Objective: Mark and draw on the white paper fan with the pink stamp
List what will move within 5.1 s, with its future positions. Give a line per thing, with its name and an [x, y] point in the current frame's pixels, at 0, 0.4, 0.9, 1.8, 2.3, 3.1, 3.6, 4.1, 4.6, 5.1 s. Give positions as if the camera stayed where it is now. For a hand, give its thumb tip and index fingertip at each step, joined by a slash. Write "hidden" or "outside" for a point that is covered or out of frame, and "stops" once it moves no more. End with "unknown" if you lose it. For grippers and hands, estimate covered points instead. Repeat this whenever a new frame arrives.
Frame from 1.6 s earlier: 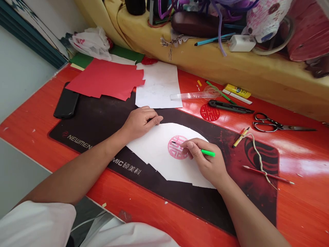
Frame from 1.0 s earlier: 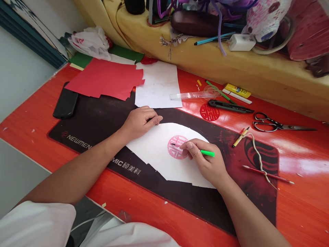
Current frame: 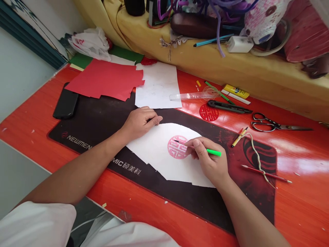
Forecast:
pink pen with green cap: [198, 148] [203, 148] [249, 149] [199, 153] stops
right hand: [194, 139]/[185, 148] [200, 138]/[188, 146] [253, 138]/[232, 144] [195, 146]/[186, 153] [194, 148]/[185, 156] [192, 147]/[183, 154] [191, 148]/[184, 156] stops

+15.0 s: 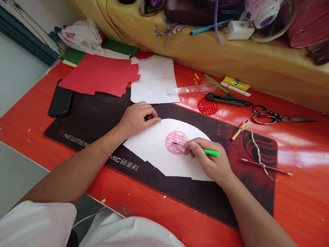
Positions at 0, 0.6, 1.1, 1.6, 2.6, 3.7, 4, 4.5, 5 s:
pink pen with green cap: [196, 149] [195, 148] [194, 148] [199, 147] [252, 159] [233, 171] [239, 161] [211, 157] [205, 157]
left hand: [160, 117]/[154, 120] [160, 117]/[154, 120] [160, 117]/[154, 120] [160, 117]/[154, 120] [158, 115]/[155, 118] [145, 114]/[151, 113] stops
right hand: [190, 142]/[184, 152] [189, 143]/[183, 150] [187, 142]/[181, 150] [197, 139]/[186, 147] [259, 146]/[237, 149] [242, 161]/[223, 165] [246, 153]/[224, 155] [211, 150]/[196, 153] [203, 150]/[191, 154]

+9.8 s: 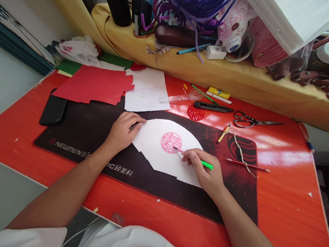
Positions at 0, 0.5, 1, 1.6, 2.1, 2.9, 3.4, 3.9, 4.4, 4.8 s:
pink pen with green cap: [193, 157] [192, 158] [191, 158] [194, 158] [195, 159] [195, 159] [196, 159] stops
right hand: [190, 152]/[181, 156] [189, 152]/[180, 157] [188, 153]/[180, 156] [192, 152]/[182, 157] [193, 151]/[183, 159] [191, 150]/[183, 158] [195, 151]/[185, 158] stops

